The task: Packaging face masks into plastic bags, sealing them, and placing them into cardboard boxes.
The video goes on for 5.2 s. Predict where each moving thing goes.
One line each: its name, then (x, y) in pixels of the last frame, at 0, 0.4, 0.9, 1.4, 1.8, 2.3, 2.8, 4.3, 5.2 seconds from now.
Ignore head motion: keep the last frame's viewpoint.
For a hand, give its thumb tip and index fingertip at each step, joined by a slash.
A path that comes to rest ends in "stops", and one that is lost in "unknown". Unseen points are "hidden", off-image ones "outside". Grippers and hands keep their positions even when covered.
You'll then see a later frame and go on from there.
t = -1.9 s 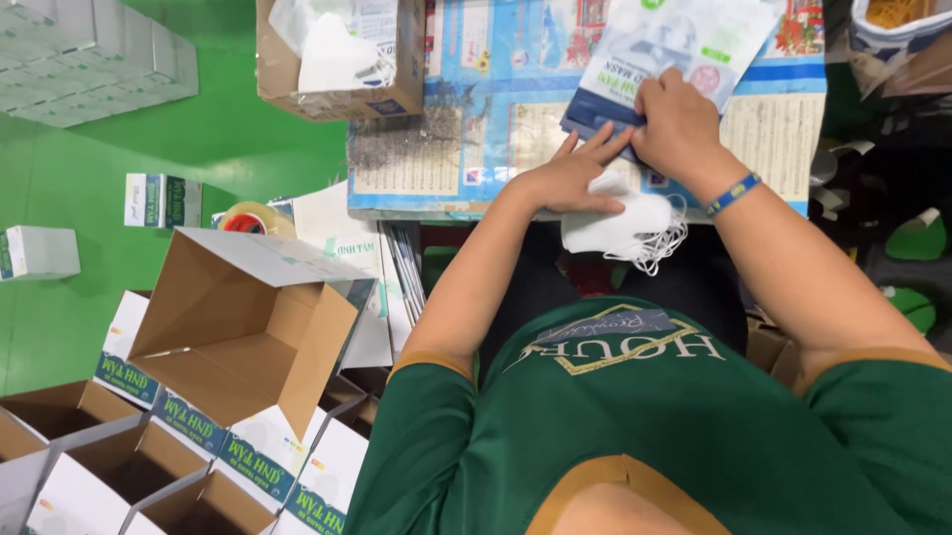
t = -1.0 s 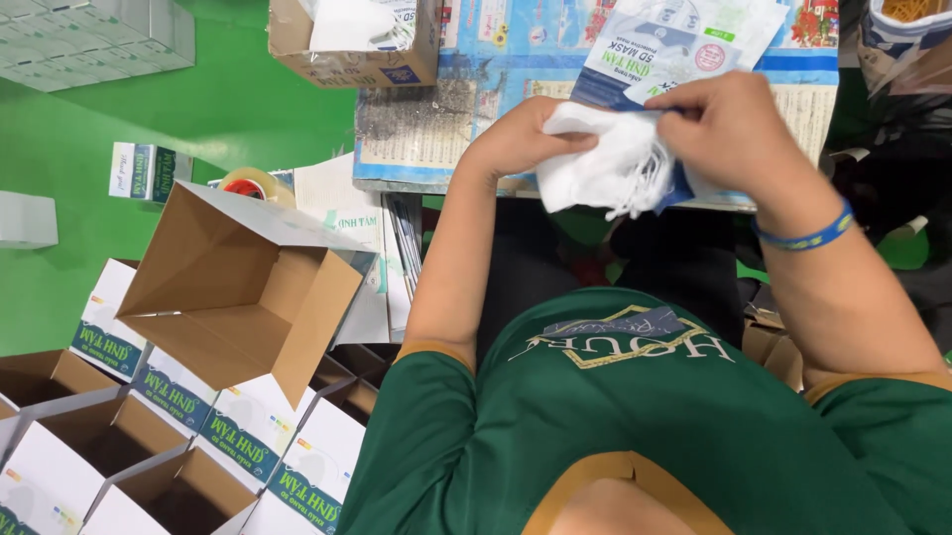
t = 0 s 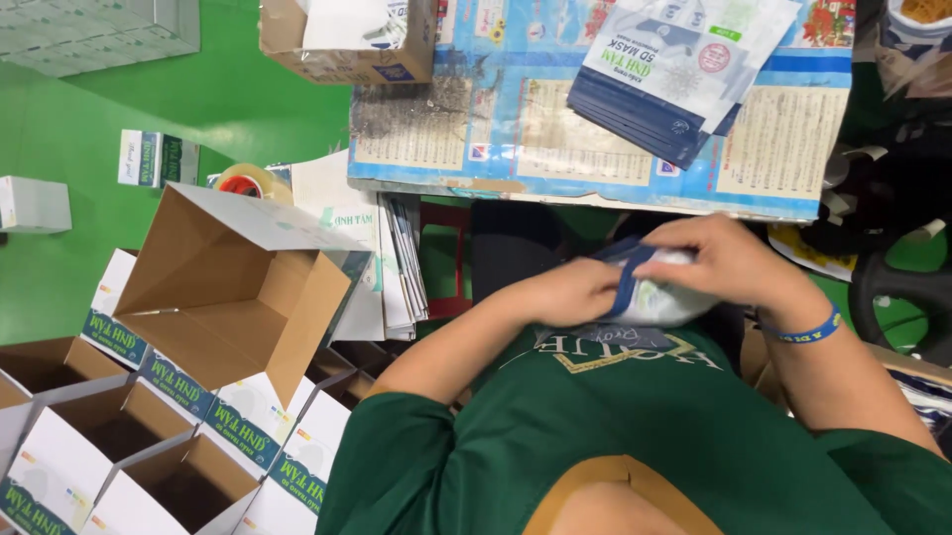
stack of white face masks: hidden hidden hidden outside (690, 29) (617, 185) (548, 184) (606, 165) (636, 156)
plastic zip mask bag: (654, 288) (638, 224) (495, 88) stops
plastic zip mask bag: (666, 71) (666, 71) (666, 71) (666, 71) (666, 71) (666, 71) (660, 72) (728, 124) (685, 141)
left hand: (631, 304)/(649, 288) (615, 201)/(604, 191) outside outside (619, 62)/outside (586, 189)/(581, 150) (559, 198)/(557, 164) (594, 156)/(601, 142) (611, 182)/(624, 164)
right hand: (646, 279)/(640, 255) (646, 198)/(656, 194) outside outside (679, 65)/(677, 30) (598, 207)/(589, 174) (666, 128)/(665, 114) (660, 145)/(661, 117) (625, 217)/(629, 165)

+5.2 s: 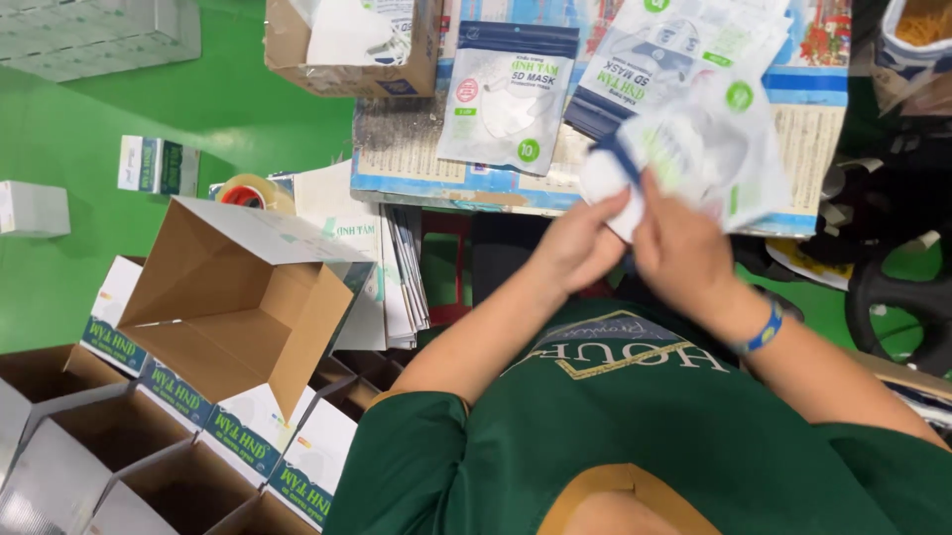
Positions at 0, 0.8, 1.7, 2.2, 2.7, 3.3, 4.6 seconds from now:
stack of white face masks: hidden hidden hidden hidden outside (614, 181) (627, 248)
plastic zip mask bag: (699, 152) (643, 259) (512, 89) (492, 71) stops
plastic zip mask bag: (654, 53) (654, 53) (654, 53) (654, 53) (654, 53) (654, 53) (659, 99)
left hand: (623, 193)/(635, 174) (612, 234)/(606, 204) (515, 168)/(516, 118) outside outside (581, 196)/(582, 137) (623, 243)/(632, 220)
right hand: (639, 228)/(643, 176) (650, 238)/(657, 231) (521, 170)/(552, 120) outside outside (619, 194)/(617, 140) (658, 137)/(667, 123)

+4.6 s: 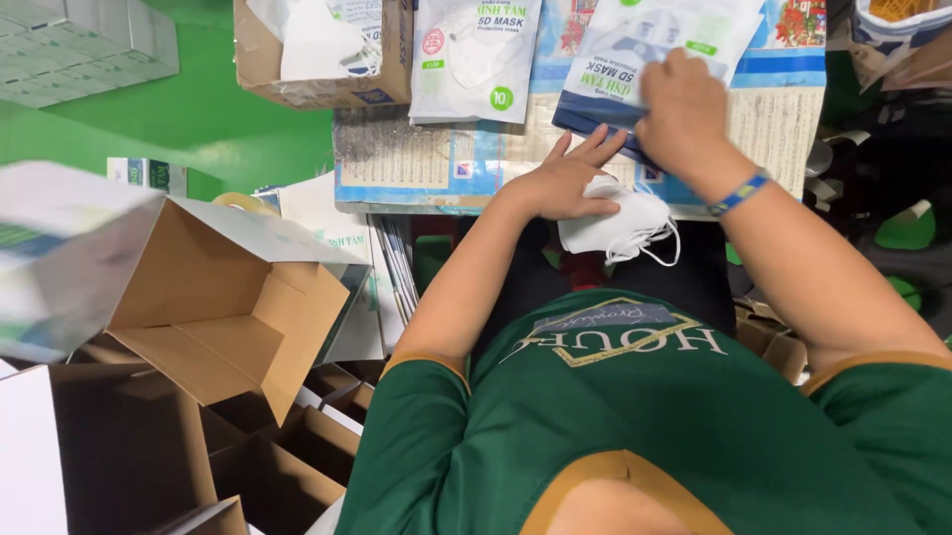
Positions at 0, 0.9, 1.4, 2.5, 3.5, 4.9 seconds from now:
stack of white face masks: (617, 223) (586, 151) hidden hidden hidden hidden
stack of white face masks: hidden hidden hidden hidden outside (576, 176)
plastic zip mask bag: (643, 67) (666, 110) (627, 288) (488, 38) (464, 27) (464, 27)
left hand: (614, 218)/(621, 194) (579, 161)/(585, 144) (627, 286)/(647, 265) (499, 27)/outside (539, 121)/(522, 78) (560, 175)/(547, 125)
right hand: (644, 107)/(652, 92) (589, 182)/(590, 128) (613, 289)/(593, 230) (512, 53)/(553, 11) outside (580, 175)/(572, 147)

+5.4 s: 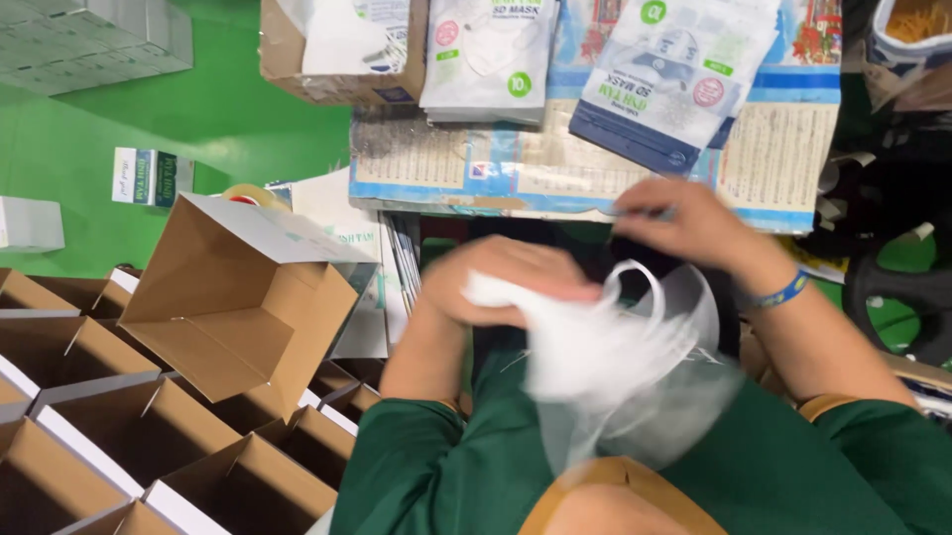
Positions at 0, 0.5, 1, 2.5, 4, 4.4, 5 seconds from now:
stack of white face masks: (602, 342) (616, 234) (621, 237) (626, 235) hidden hidden hidden
plastic zip mask bag: (662, 82) (669, 74) (667, 91) (671, 142) (630, 258) (505, 71) (488, 39)
left hand: (553, 255)/(573, 225) (621, 220)/(630, 167) (595, 226)/(619, 202) (585, 208)/(614, 169) (606, 230)/(595, 225) (511, 14)/outside (529, 122)/(517, 80)
right hand: (621, 230)/(611, 206) (649, 139)/(659, 139) (654, 121)/(633, 114) (679, 197)/(671, 161) (646, 231)/(658, 230) (541, 0)/(553, 2) (596, 141)/(626, 88)

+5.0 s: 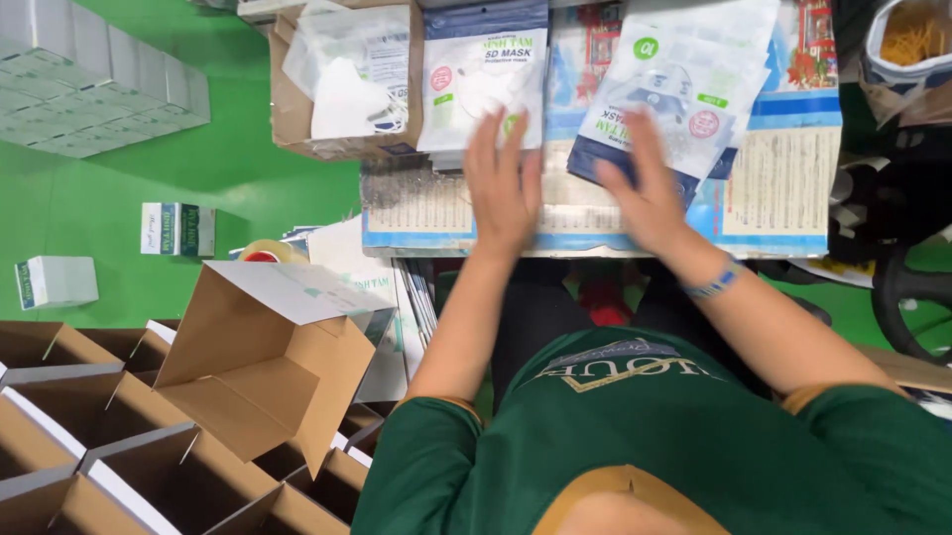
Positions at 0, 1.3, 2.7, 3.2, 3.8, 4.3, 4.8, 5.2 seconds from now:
stack of white face masks: hidden hidden hidden hidden outside (742, 2) (664, 200) (682, 233)
left hand: (538, 154)/(524, 116) (618, 179)/(609, 134) (610, 173)/(607, 141) (631, 182)/(630, 149) outside (696, 50)/outside (642, 196)/(642, 147) (634, 242)/(642, 207)
right hand: (606, 169)/(633, 114) (720, 180)/(774, 132) (598, 164)/(586, 99) unknown

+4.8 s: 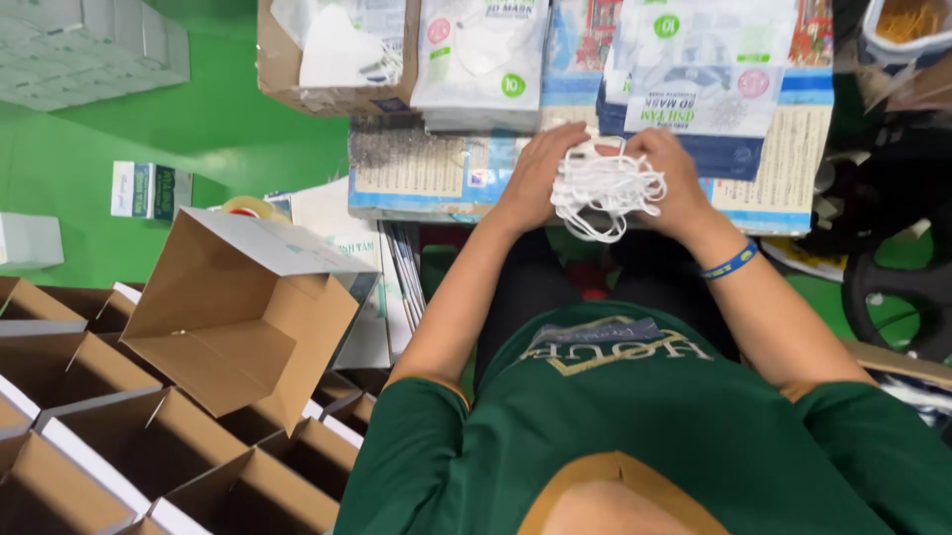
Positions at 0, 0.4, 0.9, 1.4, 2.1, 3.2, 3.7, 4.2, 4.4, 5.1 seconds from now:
stack of white face masks: (607, 186) (621, 218) (651, 247) (649, 252) (608, 154) hidden hidden hidden hidden hidden
plastic zip mask bag: (699, 86) (699, 86) (674, 84) (688, 84) (702, 124) (607, 263) (481, 47) (507, 81) (516, 151) hidden
left hand: (586, 182)/(584, 132) (573, 226)/(583, 192) (634, 240)/(640, 191) (638, 242)/(648, 209) (614, 155)/(615, 146) (584, 241)/(573, 239) (491, 18)/outside (498, 109)/(414, 51) (507, 156)/(407, 76) unknown
right hand: (607, 187)/(607, 161) (625, 237)/(617, 195) (675, 167)/(671, 151) (664, 133)/(654, 114) (620, 179)/(626, 126) (621, 234)/(625, 228) outside (527, 88)/(532, 48) (539, 160)/(542, 88) (438, 310)/(413, 249)

